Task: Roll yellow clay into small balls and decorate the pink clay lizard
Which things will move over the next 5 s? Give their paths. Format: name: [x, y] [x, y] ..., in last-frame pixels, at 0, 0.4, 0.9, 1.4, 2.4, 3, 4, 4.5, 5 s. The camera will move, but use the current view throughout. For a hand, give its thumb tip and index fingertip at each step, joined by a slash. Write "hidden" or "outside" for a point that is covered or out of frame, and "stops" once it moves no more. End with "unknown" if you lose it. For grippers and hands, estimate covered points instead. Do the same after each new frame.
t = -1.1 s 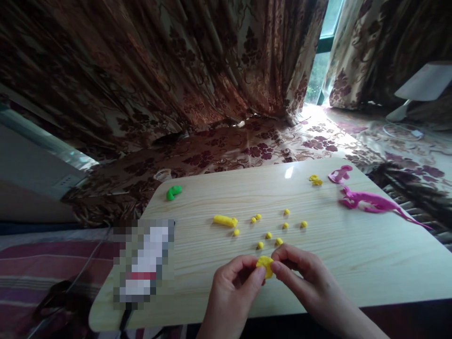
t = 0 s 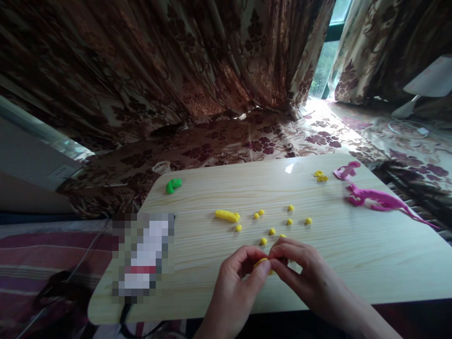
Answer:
small piece of yellow clay: [265, 265] [266, 255] [268, 255] [269, 256] [270, 255] hidden hidden hidden hidden
left hand: [268, 261]/[269, 258] [258, 252]/[261, 250] [258, 251]/[263, 253] [263, 256]/[268, 255] [266, 258]/[280, 270] [268, 262]/[279, 274] [247, 225]/[277, 214] [246, 227]/[278, 224] [248, 228]/[280, 219]
right hand: [274, 261]/[273, 271] [277, 268]/[265, 261] [278, 263]/[273, 248] [273, 268]/[263, 256] [281, 271]/[266, 258] [275, 277]/[263, 263] [252, 251]/[244, 226] [240, 269]/[235, 226] [249, 268]/[244, 225]

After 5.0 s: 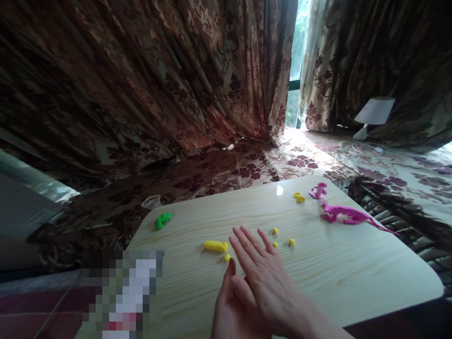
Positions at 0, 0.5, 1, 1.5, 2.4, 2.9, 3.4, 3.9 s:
small piece of yellow clay: hidden hidden hidden [265, 322] outside outside outside hidden
left hand: [230, 255]/[256, 243] [229, 252]/[257, 240] [230, 252]/[249, 235] [253, 286]/[257, 273] [240, 274]/[244, 266] [247, 307]/[245, 293] outside outside
right hand: [231, 296]/[225, 252] [233, 307]/[221, 268] [226, 317]/[214, 271] [266, 293]/[250, 273] [271, 283]/[257, 279] [276, 310]/[265, 309] outside unknown

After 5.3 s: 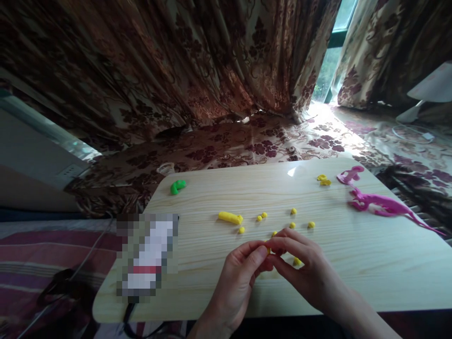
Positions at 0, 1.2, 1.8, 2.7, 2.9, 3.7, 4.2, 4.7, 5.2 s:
small piece of yellow clay: [269, 250] hidden [272, 247] hidden hidden [264, 267] [264, 267] [270, 267] [268, 262]
left hand: [265, 249]/[273, 246] [248, 215]/[273, 213] [267, 243]/[268, 229] [248, 286]/[263, 263] [253, 286]/[264, 264] [266, 294]/[268, 263] [257, 264]/[263, 254] [267, 263]/[268, 263] [266, 263]/[270, 262]
right hand: [272, 258]/[264, 252] [248, 244]/[242, 215] [279, 248]/[268, 236] [265, 268]/[259, 260] [279, 270]/[268, 258] [297, 272]/[286, 266] [288, 274]/[277, 268] [279, 271]/[273, 269] [274, 264]/[271, 268]

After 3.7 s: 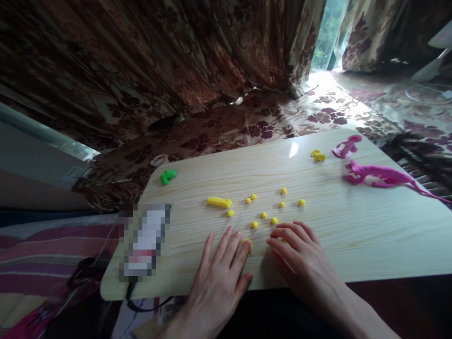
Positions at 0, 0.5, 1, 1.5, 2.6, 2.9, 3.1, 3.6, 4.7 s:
small piece of yellow clay: [249, 247] [246, 247] [249, 247] [245, 243] [244, 244] [243, 240] [246, 243] [245, 247] [247, 240]
left hand: [249, 271]/[252, 244] [240, 245]/[247, 236] [245, 244]/[247, 244] [242, 244]/[248, 243] [242, 241]/[244, 242] [239, 240]/[243, 238] [240, 241]/[250, 243] [242, 241]/[249, 245] [248, 247]/[252, 240]
right hand: [278, 251]/[266, 246] [269, 253]/[258, 248] [256, 251]/[251, 249] [250, 245]/[247, 249] [253, 246]/[246, 238] [255, 252]/[242, 248] [257, 253]/[243, 250] [255, 260]/[241, 255] [252, 243]/[250, 246]

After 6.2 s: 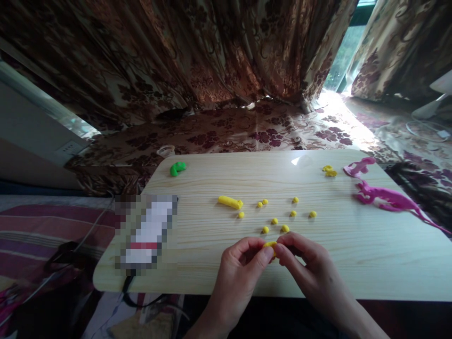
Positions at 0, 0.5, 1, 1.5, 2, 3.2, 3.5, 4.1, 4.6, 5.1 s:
small piece of yellow clay: [270, 247] [271, 247] [271, 246] [267, 248] [269, 252] [268, 253] [269, 251] [271, 252] [270, 254] [269, 257]
left hand: [271, 248]/[274, 248] [270, 248]/[272, 245] [269, 247]/[274, 246] [263, 242]/[273, 251] [266, 245]/[272, 253] [272, 258]/[277, 260] [270, 256]/[281, 253] [272, 260]/[277, 262] [271, 261]/[277, 259] [271, 261]/[276, 266]
right hand: [278, 250]/[276, 257] [276, 251]/[276, 261] [278, 255]/[275, 260] [281, 259]/[268, 257] [278, 264]/[266, 256] [279, 256]/[271, 252] [279, 256]/[272, 253] [283, 253]/[276, 252] [280, 260]/[272, 251] [278, 262]/[268, 252]

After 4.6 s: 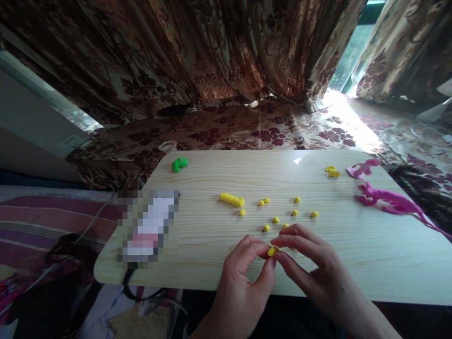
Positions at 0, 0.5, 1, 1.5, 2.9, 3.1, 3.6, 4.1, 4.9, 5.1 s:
small piece of yellow clay: [272, 251] [271, 255] [271, 251] [269, 250] [269, 249] [271, 249] [271, 257] [271, 259] [277, 275] [279, 277]
left hand: [273, 258]/[279, 257] [273, 259]/[278, 264] [271, 256]/[276, 260] [270, 251]/[272, 248] [272, 252]/[278, 251] [274, 253]/[278, 251] [276, 258]/[282, 261] [274, 262]/[279, 267] [271, 269]/[278, 277] [273, 270]/[279, 277]
right hand: [282, 258]/[275, 249] [280, 260]/[270, 250] [285, 260]/[279, 248] [284, 258]/[278, 246] [288, 259]/[275, 250] [290, 260]/[271, 245] [286, 264]/[267, 258] [282, 263]/[272, 263] [286, 269]/[272, 276] [280, 270]/[276, 281]

